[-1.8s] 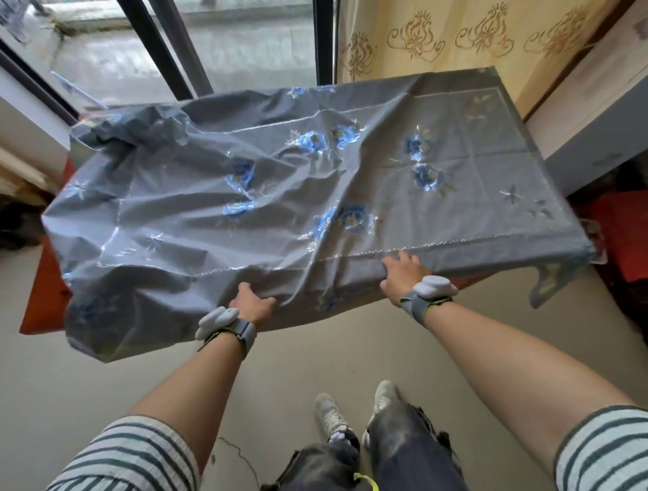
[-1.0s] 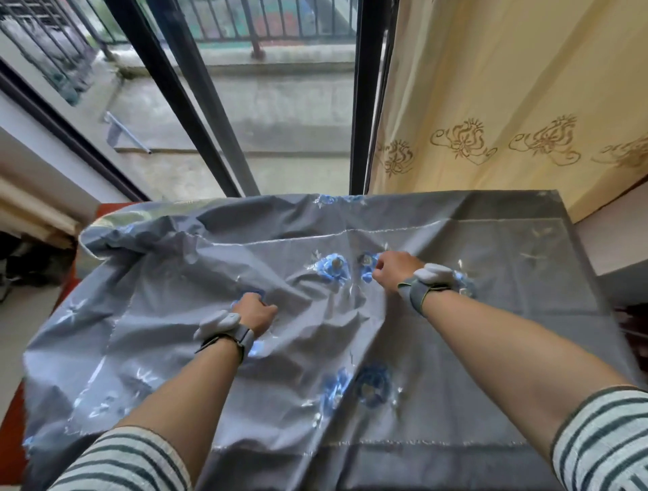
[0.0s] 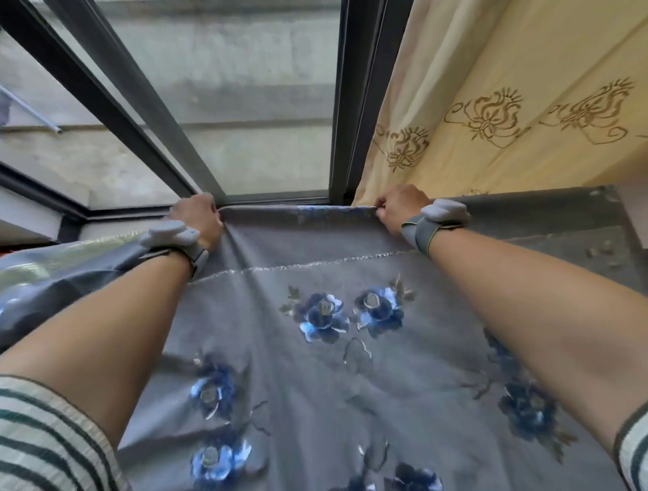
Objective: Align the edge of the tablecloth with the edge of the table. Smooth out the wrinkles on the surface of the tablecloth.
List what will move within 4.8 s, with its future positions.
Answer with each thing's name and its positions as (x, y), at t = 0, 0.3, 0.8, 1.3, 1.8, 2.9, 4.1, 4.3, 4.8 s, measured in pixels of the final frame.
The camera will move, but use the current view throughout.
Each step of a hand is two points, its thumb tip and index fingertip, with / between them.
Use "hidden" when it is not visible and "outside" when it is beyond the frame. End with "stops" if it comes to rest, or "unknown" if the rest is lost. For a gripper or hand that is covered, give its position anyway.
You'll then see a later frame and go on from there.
gray tablecloth with blue flowers: (362, 397) (356, 385) (357, 384) (355, 380) (350, 393) outside outside outside outside
left hand: (215, 213)/(210, 216) (206, 205)/(204, 201) (234, 247)/(217, 240) (302, 365)/(285, 324) (195, 433)/(188, 403) outside outside outside outside
right hand: (383, 207)/(377, 207) (374, 206)/(371, 189) (374, 247)/(388, 214) (398, 333)/(415, 295) (335, 368)/(343, 332) outside outside outside outside

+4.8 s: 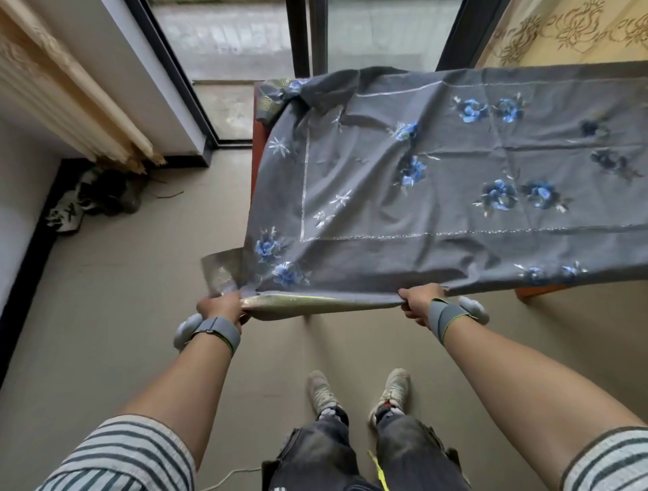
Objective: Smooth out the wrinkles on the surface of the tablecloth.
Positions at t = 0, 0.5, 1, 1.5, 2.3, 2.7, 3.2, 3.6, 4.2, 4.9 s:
gray tablecloth with blue flowers: (503, 149) (494, 145) (474, 139) (473, 128) (448, 119) (454, 108) (452, 109) (448, 115) (451, 112) (448, 97)
left hand: (246, 292)/(233, 295) (244, 269)/(235, 277) (225, 293)/(208, 293) (223, 221)/(226, 223) (272, 214)/(262, 217) (266, 186)/(271, 204) (232, 164)/(260, 187) (219, 192)/(217, 203) (222, 194)/(214, 190) (243, 112)/(245, 111)
right hand: (401, 293)/(404, 303) (342, 264)/(348, 265) (328, 275)/(334, 269) (289, 201)/(293, 200) (276, 162)/(286, 170) (289, 146)/(287, 149) (285, 139)/(287, 165) (286, 175)/(291, 180) (289, 182)/(295, 162) (279, 98)/(279, 97)

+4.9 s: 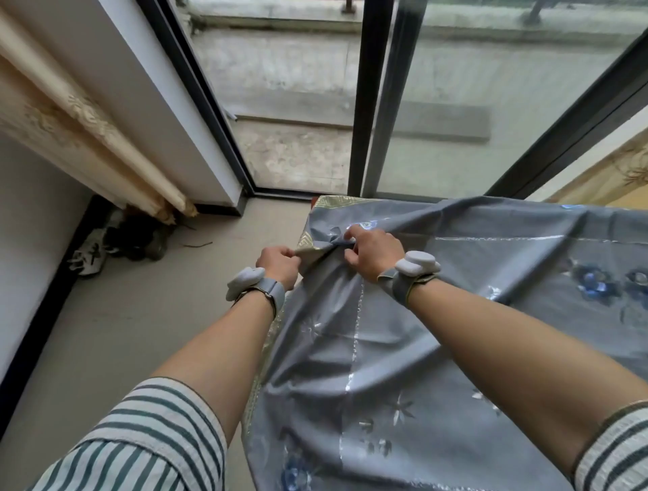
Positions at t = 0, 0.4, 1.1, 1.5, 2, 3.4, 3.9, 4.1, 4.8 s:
gray tablecloth with blue flowers: (623, 349) (601, 339) (612, 349) (603, 345) (603, 343) (624, 353) (637, 354) (630, 353) (630, 353)
left hand: (298, 259)/(300, 260) (268, 179)/(275, 182) (309, 241)/(303, 244) (290, 242)/(287, 247) (321, 252)/(315, 230) outside/(370, 452) outside/(390, 474) outside/(435, 485) outside
right hand: (346, 249)/(346, 241) (326, 269)/(329, 252) (347, 245)/(344, 241) (375, 228)/(393, 207) (363, 246)/(380, 223) (421, 474)/(436, 426) outside/(485, 450) outside/(554, 470) outside

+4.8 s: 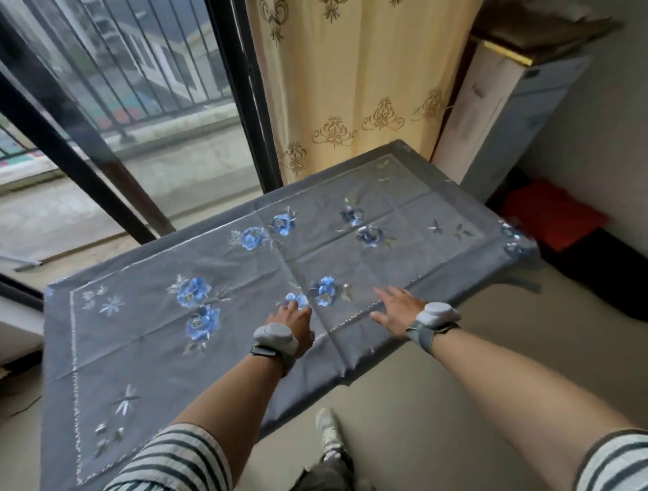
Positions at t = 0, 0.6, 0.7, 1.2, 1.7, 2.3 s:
gray tablecloth with blue flowers: (283, 263) (282, 267) (281, 268) (290, 266) (300, 257) (303, 259)
left hand: (312, 331)/(307, 313) (376, 308)/(373, 281) (383, 308)/(377, 280) (424, 282)/(413, 265) (464, 280)/(447, 257) (466, 285)/(447, 257)
right hand: (370, 313)/(375, 288) (417, 293)/(429, 268) (418, 294)/(430, 269) (468, 270)/(465, 257) (533, 252)/(533, 242) (542, 255)/(541, 258)

